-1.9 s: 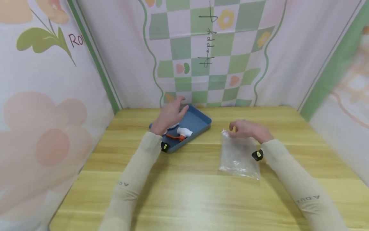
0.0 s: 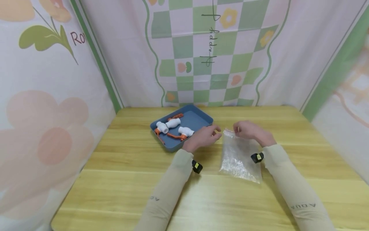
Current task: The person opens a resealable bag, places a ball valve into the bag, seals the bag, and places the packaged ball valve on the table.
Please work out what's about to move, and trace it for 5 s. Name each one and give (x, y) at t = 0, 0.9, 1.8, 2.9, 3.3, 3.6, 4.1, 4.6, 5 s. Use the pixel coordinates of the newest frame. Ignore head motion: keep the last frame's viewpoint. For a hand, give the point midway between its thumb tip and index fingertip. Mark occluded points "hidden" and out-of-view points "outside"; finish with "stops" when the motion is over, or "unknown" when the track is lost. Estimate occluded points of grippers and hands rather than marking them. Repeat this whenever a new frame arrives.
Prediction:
clear resealable plastic bag: (241, 156) (232, 147) (219, 137) (209, 131) (209, 125) (214, 120) (222, 119) (225, 119) (226, 120)
left hand: (229, 133) (229, 116) (222, 116) (215, 107) (215, 104) (223, 109) (238, 119) (237, 119) (235, 120)
right hand: (244, 135) (235, 121) (232, 111) (227, 120) (230, 114) (233, 110) (231, 111) stops

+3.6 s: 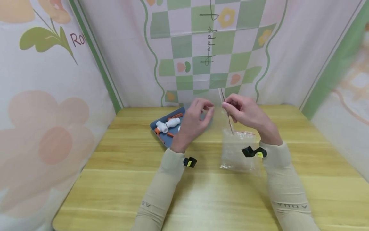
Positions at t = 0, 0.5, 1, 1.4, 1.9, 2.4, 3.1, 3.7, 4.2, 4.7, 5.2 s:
clear resealable plastic bag: (212, 119) (220, 117) (223, 118) (224, 118) (221, 118) (219, 118) (218, 118) (218, 117) (218, 118) (217, 117) (220, 117)
left hand: (221, 108) (236, 118) (235, 117) (233, 119) (229, 117) (226, 116) (223, 116) stops
right hand: (231, 109) (229, 109) (228, 111) (230, 112) (230, 111) (229, 114) (226, 114) (226, 114) (226, 115) (227, 114) (233, 115)

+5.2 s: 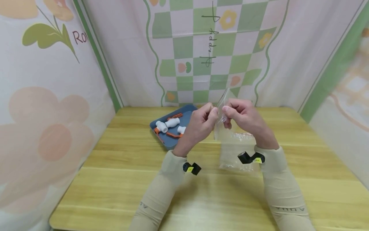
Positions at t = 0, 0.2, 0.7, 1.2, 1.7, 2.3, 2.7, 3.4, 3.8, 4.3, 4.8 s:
clear resealable plastic bag: (221, 117) (221, 117) (222, 116) (220, 115) (216, 114) (213, 114) (206, 109) (206, 108) (207, 105) (209, 106) (211, 106)
left hand: (222, 115) (218, 114) (214, 112) (210, 111) (204, 109) (202, 111) (200, 105) (199, 103) (204, 105) (204, 108) (204, 104)
right hand: (233, 115) (234, 116) (238, 114) (241, 114) (243, 115) (242, 115) (235, 112) (215, 110) (214, 109) (215, 109) (217, 107)

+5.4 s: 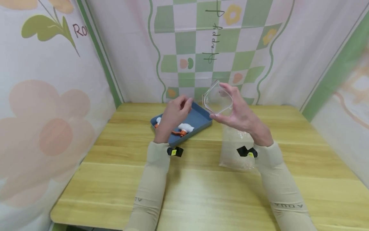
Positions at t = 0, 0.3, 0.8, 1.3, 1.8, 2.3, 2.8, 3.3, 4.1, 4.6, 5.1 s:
clear resealable plastic bag: (219, 103) (221, 103) (218, 103) (215, 105) (212, 106) (211, 105) (209, 106) (210, 105) stops
white ball valve with orange handle: (185, 129) (185, 129) (185, 129) (185, 129) (185, 129) (185, 129) (189, 129) (189, 128) (189, 126) (190, 122) (191, 112)
left hand: (198, 105) (197, 110) (190, 120) (188, 126) (188, 130) (187, 132) (186, 134) (186, 134) (189, 129) (189, 125) (191, 117)
right hand: (222, 102) (226, 101) (223, 103) (220, 104) (217, 105) (216, 105) (213, 105) (215, 104) stops

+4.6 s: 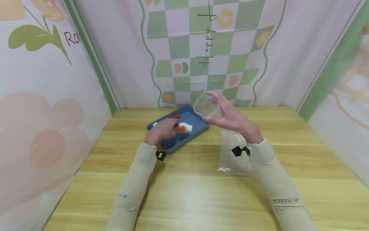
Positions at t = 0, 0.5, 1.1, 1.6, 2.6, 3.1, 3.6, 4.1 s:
clear resealable plastic bag: (208, 108) (207, 109) (207, 109) (206, 111) (207, 122) (209, 130) stops
white ball valve with orange handle: (183, 128) (184, 118) (179, 108) (180, 105) (193, 112) (196, 116) (195, 116) (198, 114)
left hand: (185, 129) (186, 121) (181, 113) (181, 110) (192, 115) (195, 118) (196, 120) (200, 111)
right hand: (213, 106) (212, 107) (212, 107) (210, 109) (204, 114) (201, 117) (198, 119) (202, 114)

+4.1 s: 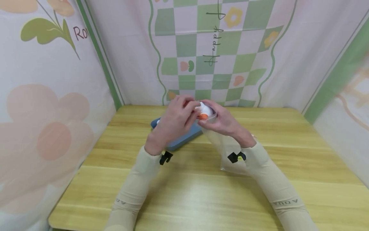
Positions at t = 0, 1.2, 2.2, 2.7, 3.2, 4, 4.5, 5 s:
clear resealable plastic bag: (214, 132) (211, 129) (210, 126) (208, 125) (215, 137) (211, 137) (209, 137) (206, 129)
white ball valve with orange handle: (205, 112) (205, 116) (205, 116) (205, 135) (219, 149) (209, 150) (203, 150) (197, 142)
left hand: (206, 110) (202, 110) (200, 107) (197, 108) (200, 126) (201, 120) (199, 119) (200, 107)
right hand: (208, 113) (215, 112) (224, 110) (230, 113) (234, 120) (237, 123) (240, 127) (242, 125)

